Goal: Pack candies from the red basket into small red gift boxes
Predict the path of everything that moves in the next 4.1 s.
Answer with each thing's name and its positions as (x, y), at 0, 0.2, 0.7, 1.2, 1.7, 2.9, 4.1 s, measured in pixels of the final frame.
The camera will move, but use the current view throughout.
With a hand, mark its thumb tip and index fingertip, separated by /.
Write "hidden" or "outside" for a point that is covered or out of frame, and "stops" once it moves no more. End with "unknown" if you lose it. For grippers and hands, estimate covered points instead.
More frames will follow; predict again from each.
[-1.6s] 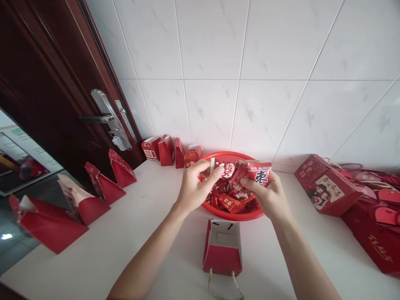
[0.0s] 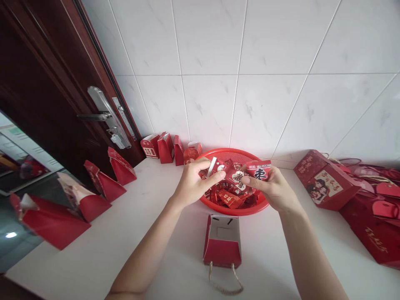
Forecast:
small red gift box with rope handle: (223, 242) (223, 242) (223, 242) (223, 242) (231, 242) (237, 250) (222, 249)
bunch of red date candy packets: (256, 172) (254, 173) (247, 184) (233, 215) (235, 207) (231, 230) (226, 246)
red candy packet with white ends: (221, 169) (223, 171) (211, 166) (201, 177) (216, 289) outside (224, 194)
left hand: (228, 172)/(219, 177) (230, 176)/(219, 181) (214, 166)/(210, 170) (202, 175)/(196, 181) outside/(209, 290) outside/(194, 298) (217, 179)/(214, 196)
right hand: (240, 181)/(241, 176) (238, 181)/(240, 177) (233, 195)/(235, 188) (224, 227)/(227, 224) (226, 223)/(220, 213) (231, 241)/(226, 233) (229, 199)/(227, 193)

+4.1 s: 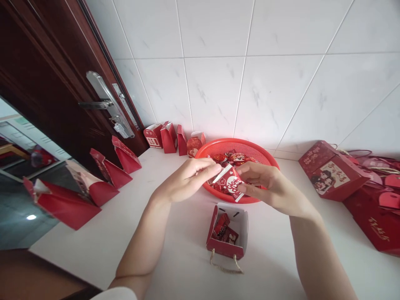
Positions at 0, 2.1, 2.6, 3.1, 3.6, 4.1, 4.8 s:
red candy packet with white ends: (230, 182) (226, 212) (227, 208) (232, 197) (236, 173) stops
left hand: (223, 166)/(219, 184) (226, 256)/(209, 228) (223, 215)/(228, 212) (230, 206)/(249, 173) (242, 181)/(242, 159) (240, 174)/(240, 159) (230, 167)/(235, 166)

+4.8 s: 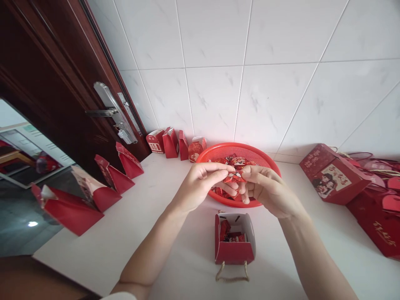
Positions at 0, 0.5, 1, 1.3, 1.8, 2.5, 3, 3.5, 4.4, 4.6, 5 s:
left hand: (230, 171)/(235, 170) (230, 171)/(235, 170) (231, 172)/(237, 171) (231, 171)/(237, 171) (231, 171)/(237, 171) (229, 166)/(233, 167) (230, 163)/(235, 171) (230, 165)/(227, 185) (229, 167)/(235, 171) (229, 165)/(236, 170) (229, 164)/(232, 177)
right hand: (241, 173)/(244, 184) (240, 174)/(243, 181) (239, 175)/(241, 181) (239, 174)/(240, 182) (240, 174)/(240, 181) (240, 173)/(238, 169) (241, 169)/(244, 176) stops

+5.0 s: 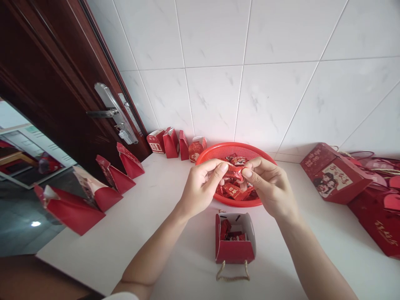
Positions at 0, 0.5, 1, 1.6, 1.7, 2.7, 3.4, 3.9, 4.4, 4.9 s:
left hand: (229, 164)/(232, 176) (229, 165)/(229, 179) (229, 168)/(236, 170) (230, 170)/(238, 168) (230, 170)/(238, 167) (230, 169)/(235, 174) (230, 168)/(230, 179) (230, 167)/(231, 161) (233, 179)/(235, 161) (233, 176)/(235, 163)
right hand: (243, 170)/(245, 175) (242, 170)/(245, 175) (241, 169)/(245, 175) (242, 168)/(244, 175) (241, 169)/(245, 175) (240, 172)/(242, 177) (239, 171)/(242, 177) (239, 170)/(242, 177) (242, 167)/(244, 174) (238, 172)/(241, 163)

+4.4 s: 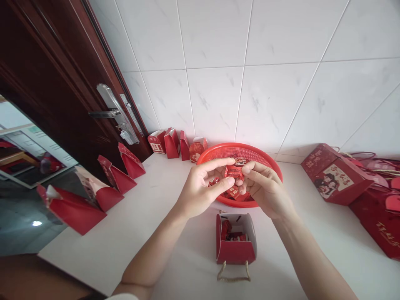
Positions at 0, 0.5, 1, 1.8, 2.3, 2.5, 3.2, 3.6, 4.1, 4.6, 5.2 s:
left hand: (235, 179)/(236, 161) (234, 177)/(236, 163) (237, 179)/(239, 165) (233, 174)/(235, 167) (233, 176)/(235, 169) (235, 177)/(235, 170) (232, 175)/(235, 161) (234, 182)/(237, 164) (231, 184)/(232, 182) (230, 179)/(240, 179) (231, 180)/(240, 190)
right hand: (243, 168)/(245, 175) (240, 172)/(242, 164) (238, 180)/(241, 169) (235, 178)/(236, 172) (236, 173)/(237, 171) (236, 174)/(237, 169) (236, 179)/(233, 176) (238, 176)/(239, 185) (240, 179)/(236, 186) (243, 179)/(242, 182) (242, 176)/(240, 180)

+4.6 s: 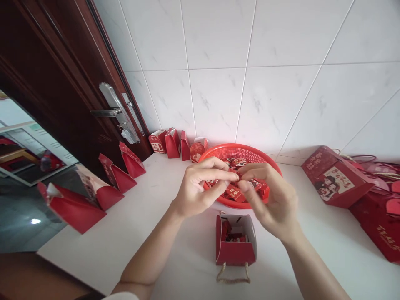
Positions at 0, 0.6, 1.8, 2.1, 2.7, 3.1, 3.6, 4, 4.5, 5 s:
red candy packet with white ends: (239, 177) (239, 179) (237, 176) (237, 176) (238, 172) (235, 172) (239, 168) (240, 170) (240, 168) (242, 168)
left hand: (232, 180)/(242, 180) (232, 181)/(241, 190) (234, 175)/(235, 183) (234, 174)/(236, 182) (239, 178)/(234, 170) (231, 173)/(233, 166) (233, 171)/(238, 168) (236, 171)/(244, 168) (235, 168)/(241, 166) (236, 173)/(245, 170)
right hand: (244, 180)/(244, 182) (244, 177)/(241, 181) (242, 182)/(238, 185) (245, 182)/(238, 185) (247, 172)/(243, 177) (237, 182)/(239, 172) (240, 173)/(248, 166) (243, 174)/(239, 169) (240, 171)/(244, 164) (241, 172)/(246, 164)

